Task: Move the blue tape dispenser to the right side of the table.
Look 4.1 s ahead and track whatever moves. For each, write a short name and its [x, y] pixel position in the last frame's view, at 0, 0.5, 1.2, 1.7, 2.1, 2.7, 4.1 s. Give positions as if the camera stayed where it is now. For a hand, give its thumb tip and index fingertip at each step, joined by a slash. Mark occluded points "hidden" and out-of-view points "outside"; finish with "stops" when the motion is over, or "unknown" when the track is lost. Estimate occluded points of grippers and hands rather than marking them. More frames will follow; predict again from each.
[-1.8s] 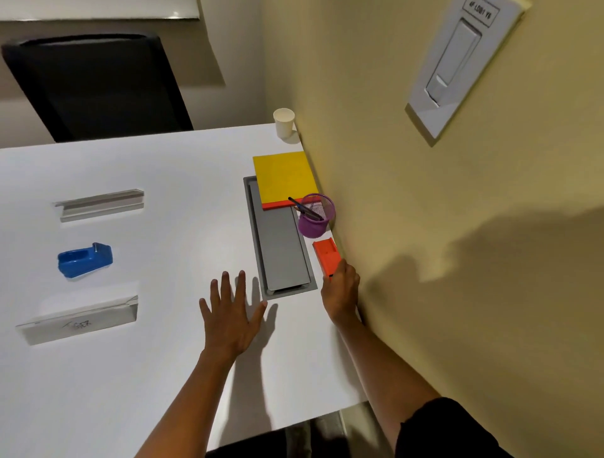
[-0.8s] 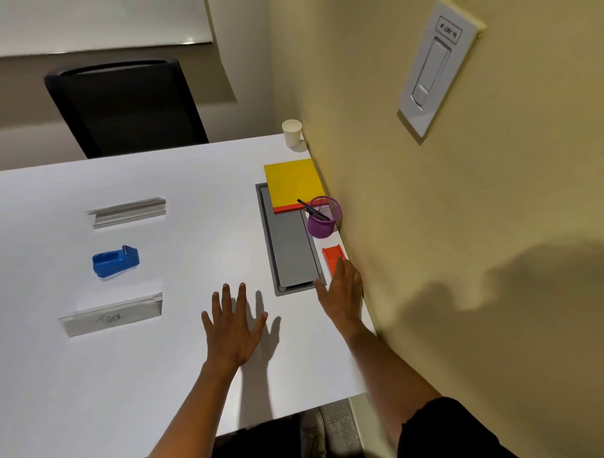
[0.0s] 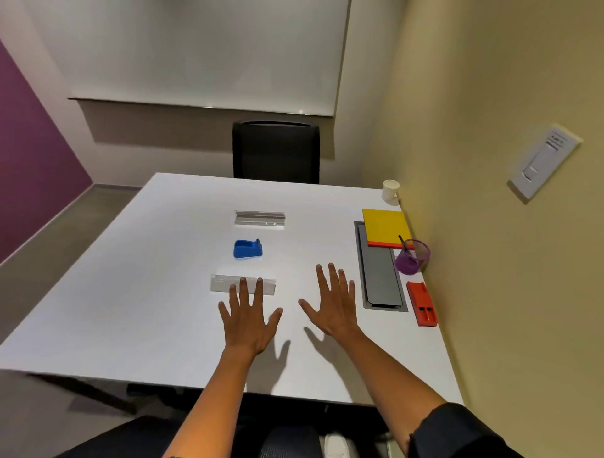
blue tape dispenser: [247, 248] [247, 248] [246, 248] [257, 247] [276, 249] [341, 291] [439, 357]
left hand: [279, 306]/[255, 280] [248, 290]/[225, 275] [256, 269]/[233, 259] [257, 268]/[236, 258] [275, 263]/[258, 256] [333, 306]/[317, 286] [402, 356]/[380, 327]
right hand: [301, 298]/[322, 265] [265, 273]/[278, 246] [256, 259]/[256, 242] [263, 255]/[267, 246] [286, 257]/[287, 247] [346, 306]/[353, 294] [432, 377]/[447, 371]

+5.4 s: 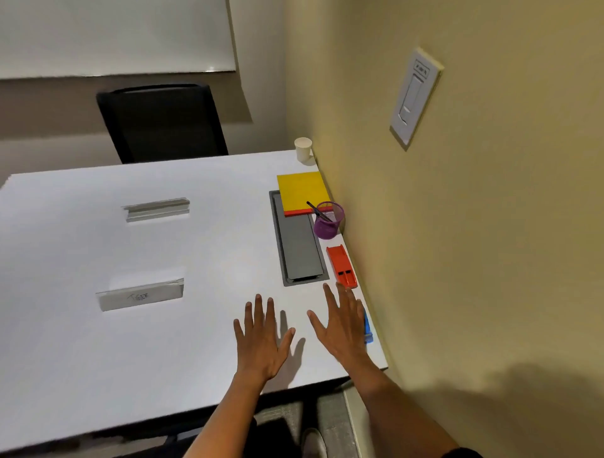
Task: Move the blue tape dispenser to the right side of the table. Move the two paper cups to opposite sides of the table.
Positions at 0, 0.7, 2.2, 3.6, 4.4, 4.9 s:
left hand: [292, 327]/[268, 298] [140, 346]/[89, 327] unknown
right hand: [308, 310]/[327, 284] [166, 334]/[176, 285] unknown

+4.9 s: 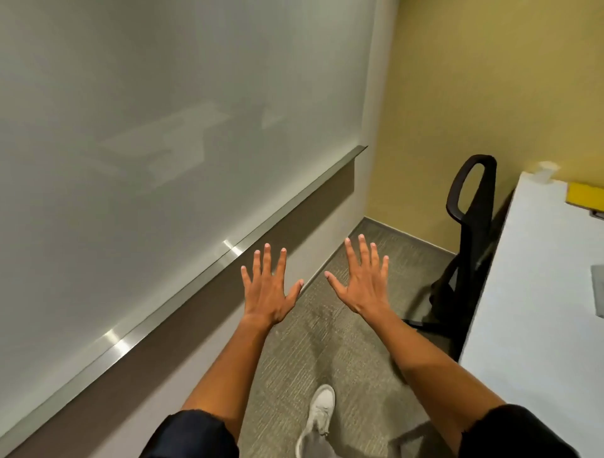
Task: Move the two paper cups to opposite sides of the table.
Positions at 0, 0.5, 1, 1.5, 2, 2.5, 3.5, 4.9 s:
white paper cup: [546, 169] [546, 169] [546, 169] [546, 169] [546, 169] [546, 168] [542, 184] [572, 162]
left hand: [301, 279]/[281, 249] [344, 179]/[335, 161] [391, 141]/[389, 125] [446, 129]/[450, 116] [511, 134]/[521, 126] [533, 148]/[531, 149] [544, 164]/[540, 165] [559, 142]/[570, 136]
right hand: [329, 272]/[351, 240] [360, 181]/[381, 164] [403, 136]/[425, 125] [472, 117]/[495, 110] [524, 145]/[547, 145] [552, 159]/[560, 163] [554, 168]/[557, 171] [577, 139]/[578, 142]

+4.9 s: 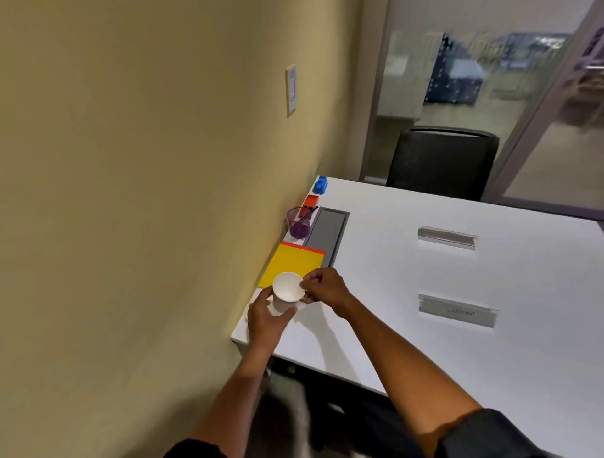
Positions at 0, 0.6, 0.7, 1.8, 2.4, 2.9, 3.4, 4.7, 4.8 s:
white paper cup: [288, 290] [426, 320] [465, 332] outside [555, 321] [535, 320] stops
left hand: [297, 308]/[278, 289] [430, 352]/[414, 318] [472, 366]/[452, 328] [603, 377]/[572, 339] [556, 353]/[516, 326] [537, 355]/[501, 331] [540, 350]/[503, 328] [428, 396]/[375, 362] [397, 404]/[344, 372]
right hand: [302, 287]/[304, 286] [421, 346]/[435, 317] [462, 356]/[476, 328] outside [564, 339]/[564, 317] [542, 335]/[540, 314] [537, 338]/[538, 308] [447, 358]/[460, 311] [417, 362]/[430, 312]

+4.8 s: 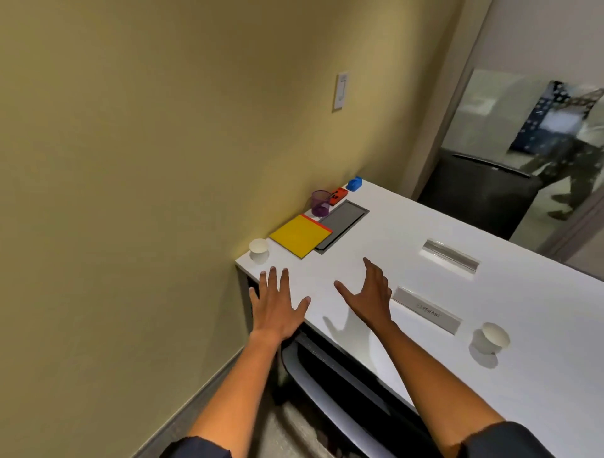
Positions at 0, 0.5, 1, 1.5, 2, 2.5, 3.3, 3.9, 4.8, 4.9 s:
white paper cup: [259, 249] [259, 249] [259, 249] [261, 248] [293, 245] [395, 305] outside outside outside outside
left hand: [307, 294]/[283, 267] [252, 273]/[233, 253] [254, 266]/[239, 249] [252, 266]/[238, 249] [267, 264]/[250, 242] [365, 320]/[346, 279] outside outside outside outside
right hand: [337, 281]/[365, 259] [262, 254]/[289, 235] [246, 252]/[270, 235] [252, 252]/[267, 239] [283, 254]/[300, 234] [380, 314]/[405, 291] outside outside outside outside

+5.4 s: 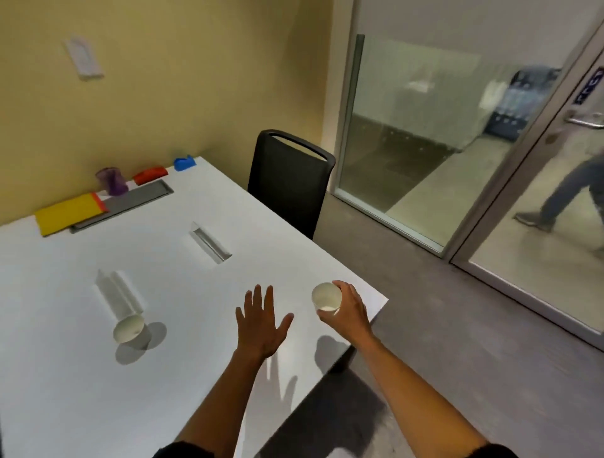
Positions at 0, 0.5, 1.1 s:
white paper cup: [327, 298] [252, 269] [229, 264]
left hand: [290, 312]/[268, 285] [227, 293]/[197, 287] [208, 304]/[177, 308]
right hand: [316, 311]/[334, 283] [251, 283]/[253, 258] [227, 273]/[229, 252]

